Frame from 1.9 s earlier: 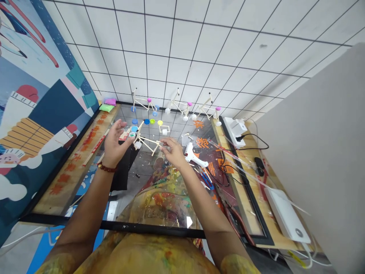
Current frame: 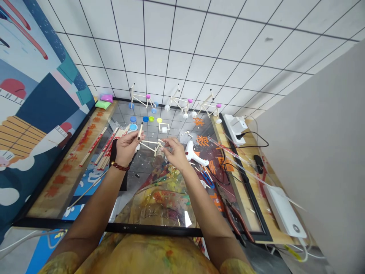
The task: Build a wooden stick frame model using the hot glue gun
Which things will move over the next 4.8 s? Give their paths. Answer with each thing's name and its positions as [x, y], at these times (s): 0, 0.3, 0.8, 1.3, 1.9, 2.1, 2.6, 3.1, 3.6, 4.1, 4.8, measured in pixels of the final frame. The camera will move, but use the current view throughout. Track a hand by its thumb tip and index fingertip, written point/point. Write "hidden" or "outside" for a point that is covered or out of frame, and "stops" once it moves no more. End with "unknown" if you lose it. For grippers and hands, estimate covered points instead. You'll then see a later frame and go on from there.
wooden stick bicycle frame: [148, 144] [148, 143] [147, 144] [148, 144] [148, 144] [147, 144] [147, 143] [146, 144] [146, 143] [147, 143] [140, 139]
left hand: [144, 137]/[142, 132] [143, 135]/[141, 130] [142, 135]/[140, 130] [143, 136]/[141, 130] [142, 136]/[140, 131] [143, 136]/[140, 131] [141, 135]/[138, 130] [138, 134]/[136, 129] [138, 135]/[137, 130] [142, 137]/[136, 128] [155, 151]/[164, 145]

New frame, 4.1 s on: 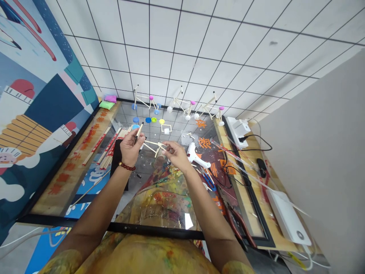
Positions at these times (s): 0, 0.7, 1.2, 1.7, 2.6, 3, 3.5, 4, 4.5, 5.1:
wooden stick bicycle frame: [149, 144] [143, 139] [154, 144] [151, 145] [149, 147] [146, 150] [145, 142] [143, 137] [151, 145] [150, 150]
stick fork with white bottle-cap wheel: hidden hidden hidden [171, 156] hidden hidden [171, 150] [165, 168] [171, 166] [169, 166]
left hand: [145, 138]/[139, 128] [157, 152]/[166, 146] [157, 146]/[163, 146] [156, 147]/[161, 147] [148, 172]/[159, 169] [144, 155]/[144, 141] [141, 133]/[141, 130] [139, 124]/[140, 125] [148, 133]/[147, 129] [150, 141]/[148, 134]
right hand: [163, 151]/[161, 144] [163, 152]/[161, 145] [164, 152]/[162, 145] [172, 149]/[172, 136] [159, 151]/[156, 146] [157, 151]/[155, 146] [167, 144]/[167, 136] [164, 158]/[164, 150] [170, 155]/[171, 147] [166, 156]/[167, 147]

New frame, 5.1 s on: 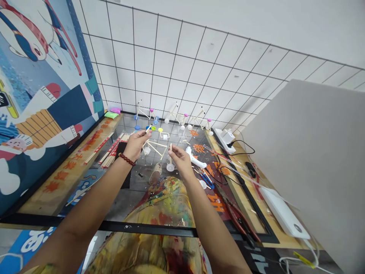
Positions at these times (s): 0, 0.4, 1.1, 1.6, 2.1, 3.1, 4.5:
left hand: [155, 135]/[152, 132] [156, 141]/[154, 138] [149, 135]/[149, 135] [148, 134]/[148, 134] [147, 134]/[147, 134] [150, 137]/[150, 137] [153, 140]/[153, 139]

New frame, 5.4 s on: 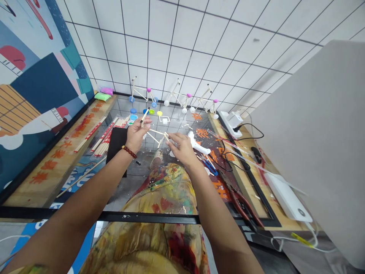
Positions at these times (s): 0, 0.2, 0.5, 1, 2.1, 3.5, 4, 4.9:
left hand: [151, 126]/[151, 123] [156, 132]/[151, 125] [153, 132]/[149, 129] [154, 133]/[149, 130] [153, 132]/[149, 130] [155, 133]/[151, 132] [154, 132]/[150, 132] [153, 131]/[148, 130]

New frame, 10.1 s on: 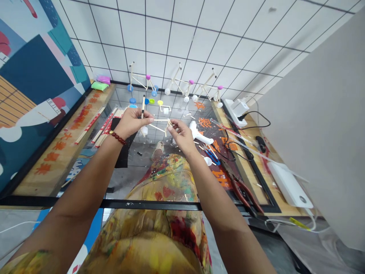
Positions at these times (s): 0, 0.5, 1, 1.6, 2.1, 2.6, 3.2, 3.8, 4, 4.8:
stick fork with white bottle-cap wheel: [172, 134] [173, 134] [172, 135] [171, 134] [171, 133] [170, 134] [172, 138] [172, 138] [171, 138] [169, 142]
right hand: [168, 127]/[167, 121] [168, 126]/[167, 121] [170, 127]/[167, 121] [170, 128]/[167, 121] [169, 127]/[166, 122] [166, 129]/[165, 126] [168, 130]/[167, 126] [168, 128]/[166, 125] [168, 128]/[166, 126] [165, 132]/[163, 129]

